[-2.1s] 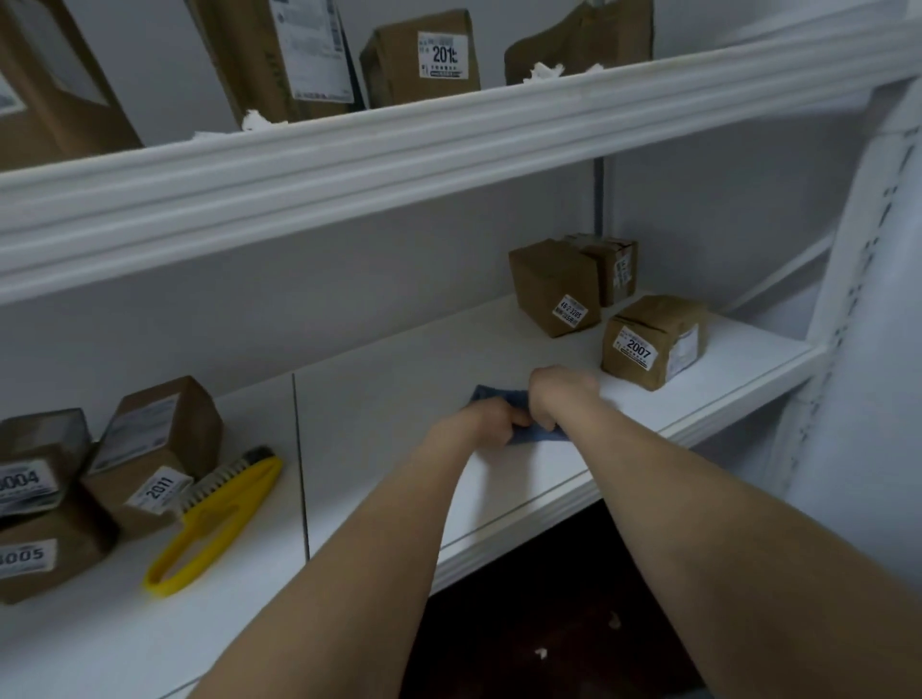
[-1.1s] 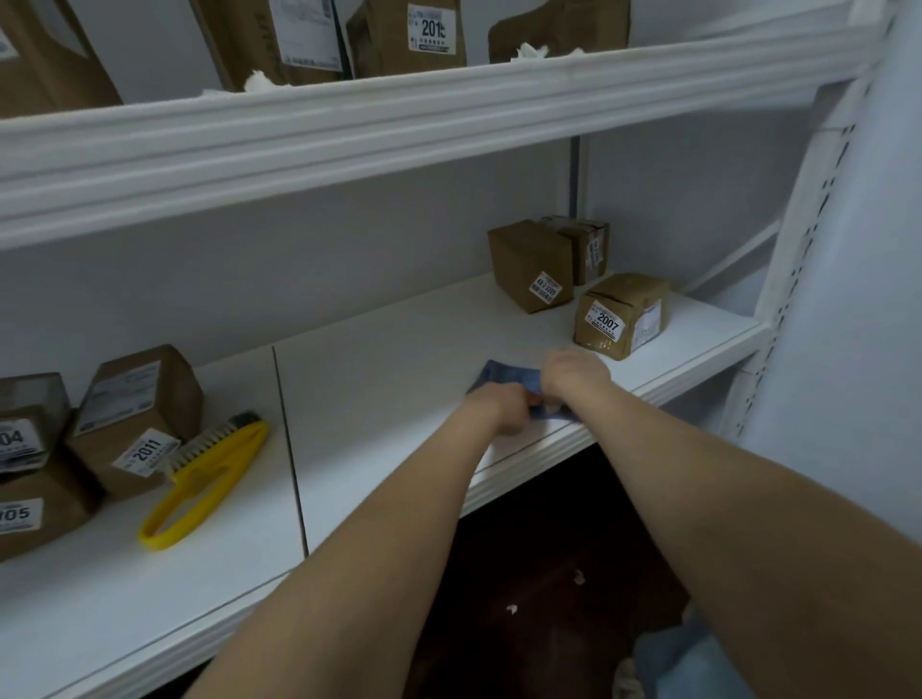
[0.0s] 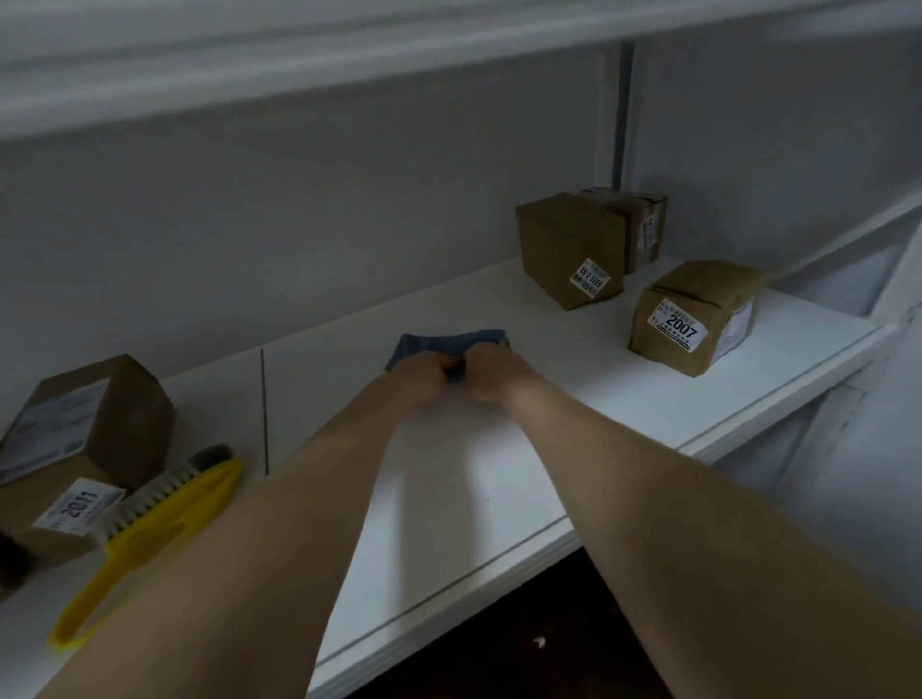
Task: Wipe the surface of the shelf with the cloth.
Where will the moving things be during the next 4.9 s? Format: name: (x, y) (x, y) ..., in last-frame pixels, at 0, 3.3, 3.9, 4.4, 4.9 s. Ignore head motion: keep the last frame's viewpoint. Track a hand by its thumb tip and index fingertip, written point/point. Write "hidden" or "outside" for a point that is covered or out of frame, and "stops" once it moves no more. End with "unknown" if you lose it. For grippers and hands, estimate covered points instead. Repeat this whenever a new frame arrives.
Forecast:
blue cloth: (448, 349) (329, 339) (322, 330) (331, 412) (394, 553)
left hand: (453, 372)/(442, 367) (297, 375)/(294, 371) (296, 359)/(296, 351) (326, 445)/(306, 469) (357, 581)/(375, 555)

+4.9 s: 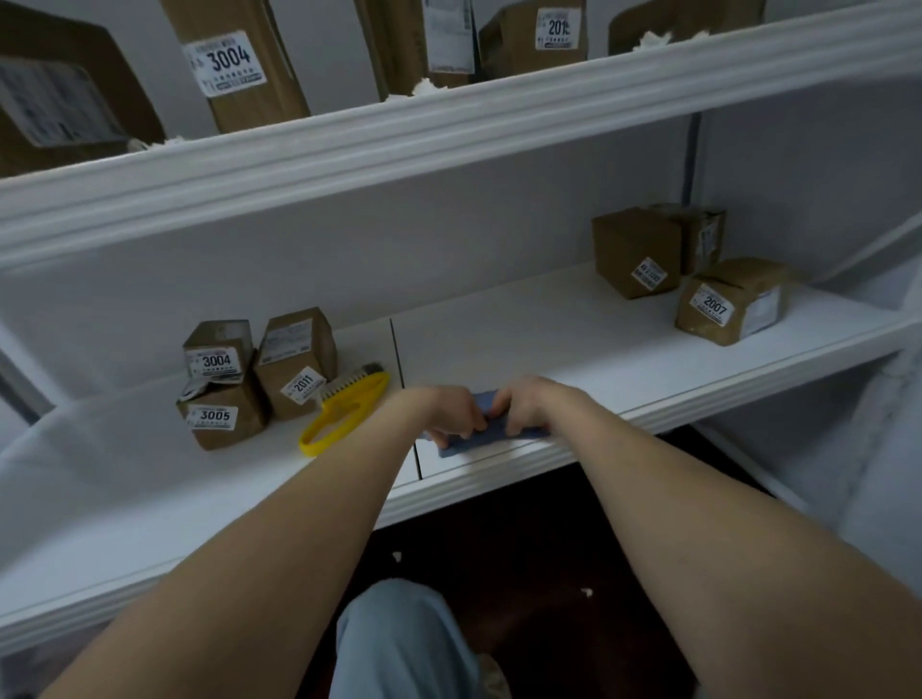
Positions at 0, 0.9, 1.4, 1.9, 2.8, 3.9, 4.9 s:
blue cloth: (490, 425) (496, 409) (588, 329) (476, 372) (455, 403) (410, 428) (383, 429)
left hand: (468, 433)/(476, 430) (488, 408)/(481, 404) (594, 352)/(599, 349) (467, 381)/(461, 383) (451, 406)/(443, 406) (411, 413)/(406, 415) (232, 325)/(229, 303)
right hand: (513, 432)/(494, 418) (492, 426)/(499, 411) (596, 353)/(607, 344) (486, 382)/(492, 367) (458, 416)/(468, 399) (411, 401)/(418, 395) (275, 344)/(280, 354)

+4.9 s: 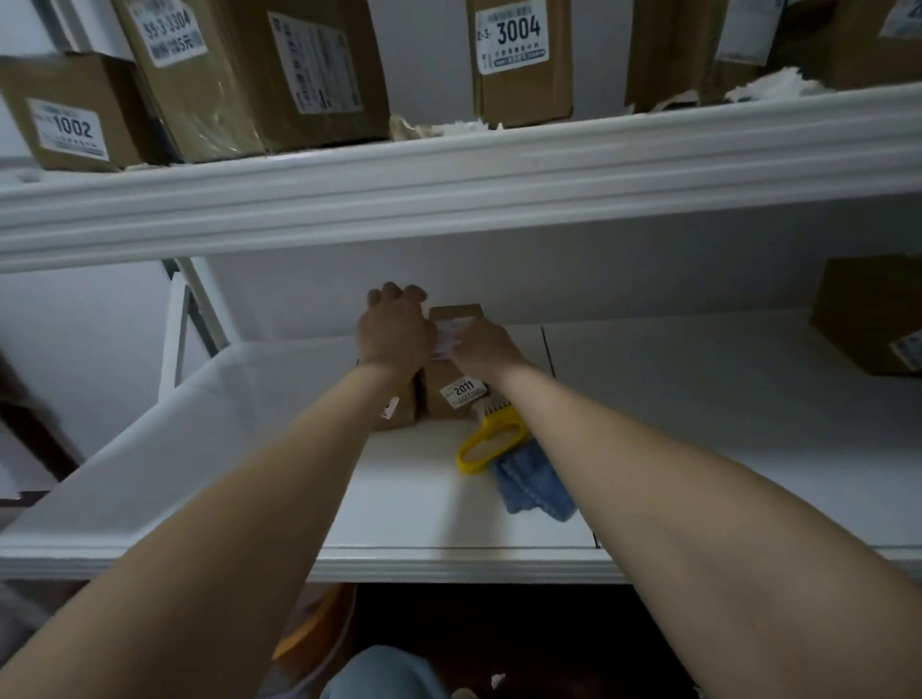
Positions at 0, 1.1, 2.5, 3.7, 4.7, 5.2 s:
small cardboard box labeled 3004: hidden (623, 310) (653, 359) (653, 359) (660, 359) (668, 379)
cardboard box labeled 2007: outside outside outside (770, 334) (758, 357) (750, 370)
left hand: (420, 318)/(418, 293) (629, 320)/(623, 325) (910, 347)/(885, 361) (757, 325)/(752, 343) (682, 370)/(672, 343) (704, 364)/(666, 330)
right hand: (452, 345)/(452, 354) (639, 306)/(640, 326) outside (801, 328)/(787, 319) (738, 357)/(781, 322) (724, 359)/(774, 327)

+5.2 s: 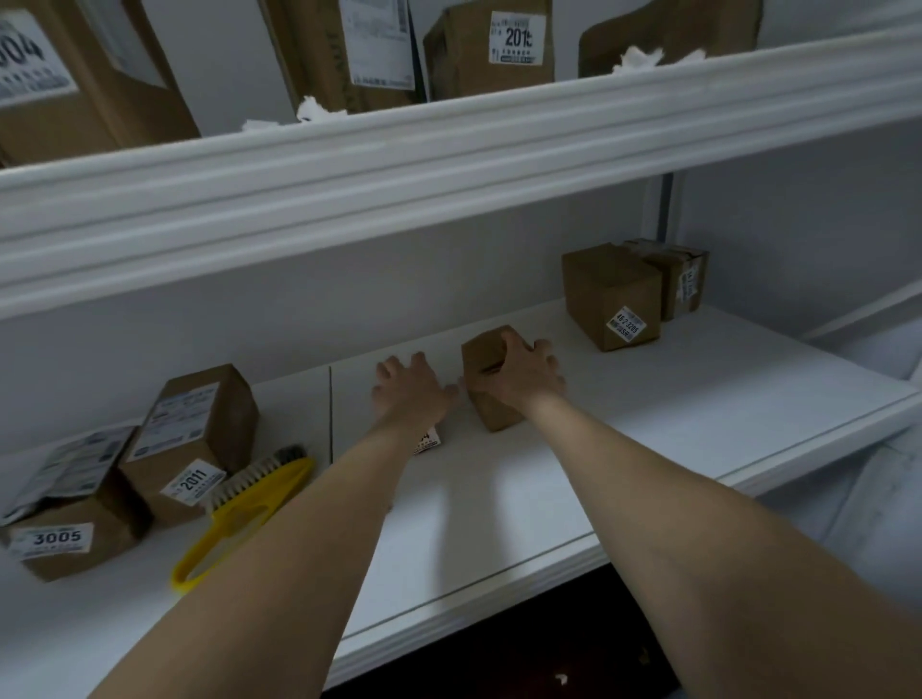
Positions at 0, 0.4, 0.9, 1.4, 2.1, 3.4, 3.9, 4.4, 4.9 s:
small cardboard box labeled 3004: (422, 431) (422, 431) (422, 431) (422, 431) (417, 430) (399, 402) stops
cardboard box labeled 2007: (497, 378) (500, 353) (500, 353) (500, 353) (502, 376) (472, 349) stops
larger cardboard box with tilted label: (611, 295) (619, 279) (617, 288) (632, 317) (631, 324) (612, 314) (644, 278) stops
left hand: (451, 384)/(417, 355) (602, 303)/(589, 300) (621, 289)/(623, 288) (636, 326)/(634, 319) (447, 395)/(422, 370) (598, 299)/(586, 308) (681, 262)/(674, 266) (642, 250)/(622, 257) (688, 268)/(680, 272)
right hand: (464, 375)/(506, 332) (615, 302)/(640, 290) (625, 270)/(655, 279) (640, 310)/(682, 308) (475, 384)/(516, 331) (612, 295)/(631, 291) (681, 275)/(708, 272) (683, 262)/(707, 272) (683, 257)/(714, 256)

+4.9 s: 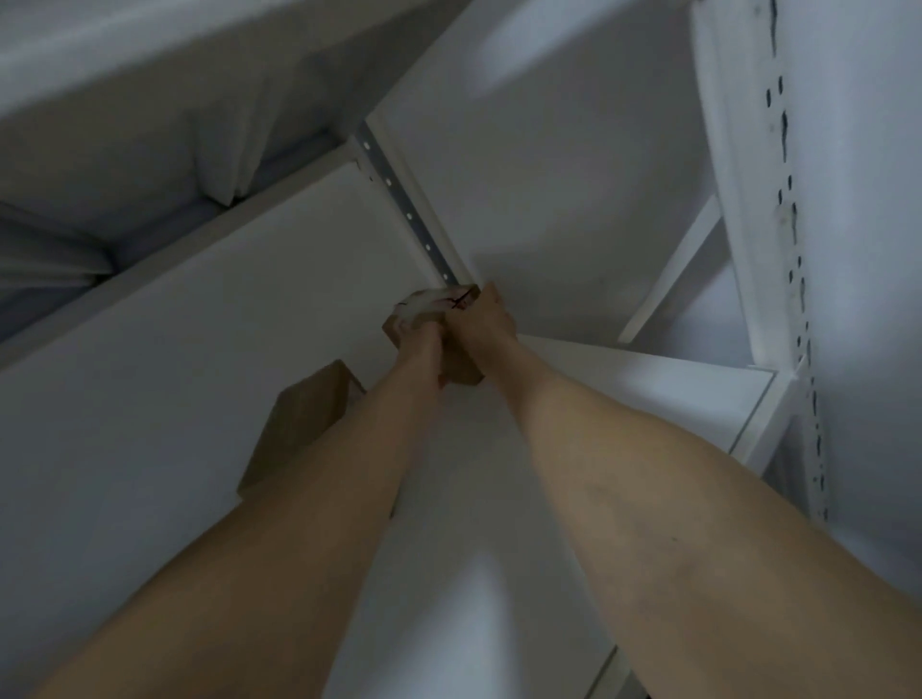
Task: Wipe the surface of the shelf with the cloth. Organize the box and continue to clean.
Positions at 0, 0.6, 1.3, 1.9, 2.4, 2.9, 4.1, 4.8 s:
cardboard box labeled 2007: (164, 625) (164, 625) (164, 625) (164, 625) (208, 668) (188, 664) stops
larger cardboard box with tilted label: (305, 425) (305, 425) (312, 463) (360, 473) (394, 438) stops
taped cardboard box: (435, 329) (469, 344) (502, 348) stops
left hand: (446, 326)/(450, 327) (474, 346)/(489, 344) (219, 450)/(225, 465) (253, 531)/(275, 511) outside outside outside outside
right hand: (443, 310)/(488, 285) (475, 313)/(516, 306) (300, 409)/(346, 405) (347, 475)/(374, 462) (42, 636)/(96, 566) outside outside outside

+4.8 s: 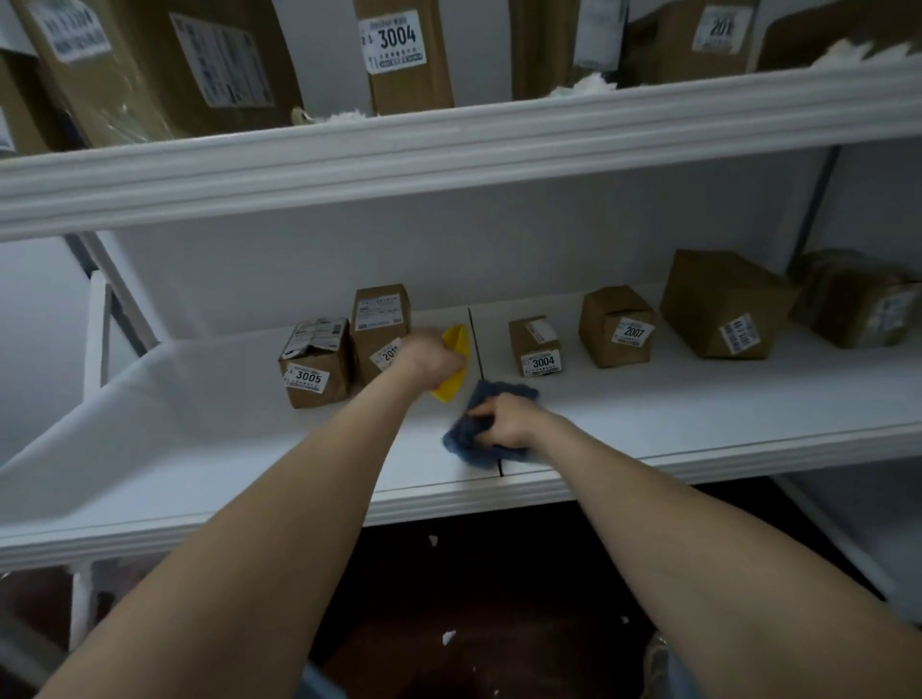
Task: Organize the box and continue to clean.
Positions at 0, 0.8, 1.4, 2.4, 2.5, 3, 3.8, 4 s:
blue cloth: (486, 425) (523, 427) (507, 435) (507, 435) (507, 435) (522, 431) (374, 422) (365, 416)
yellow scrub brush: (451, 362) (614, 389) (613, 377) stops
cardboard box labeled 2011: (380, 331) (380, 331) (380, 331) (440, 338) (445, 343) (443, 331) stops
left hand: (456, 358)/(446, 369) (540, 394)/(531, 389) (427, 331)/(421, 321) (424, 304)/(422, 304) (429, 309)/(438, 311) (518, 436)/(522, 424) (375, 394)/(374, 374) (368, 389)/(371, 372)
right hand: (473, 437)/(477, 433) (626, 394)/(617, 386) (486, 328)/(495, 329) (454, 320)/(452, 333) (462, 327)/(458, 336) (507, 333)/(503, 347) (319, 326)/(348, 325) (334, 318)/(354, 314)

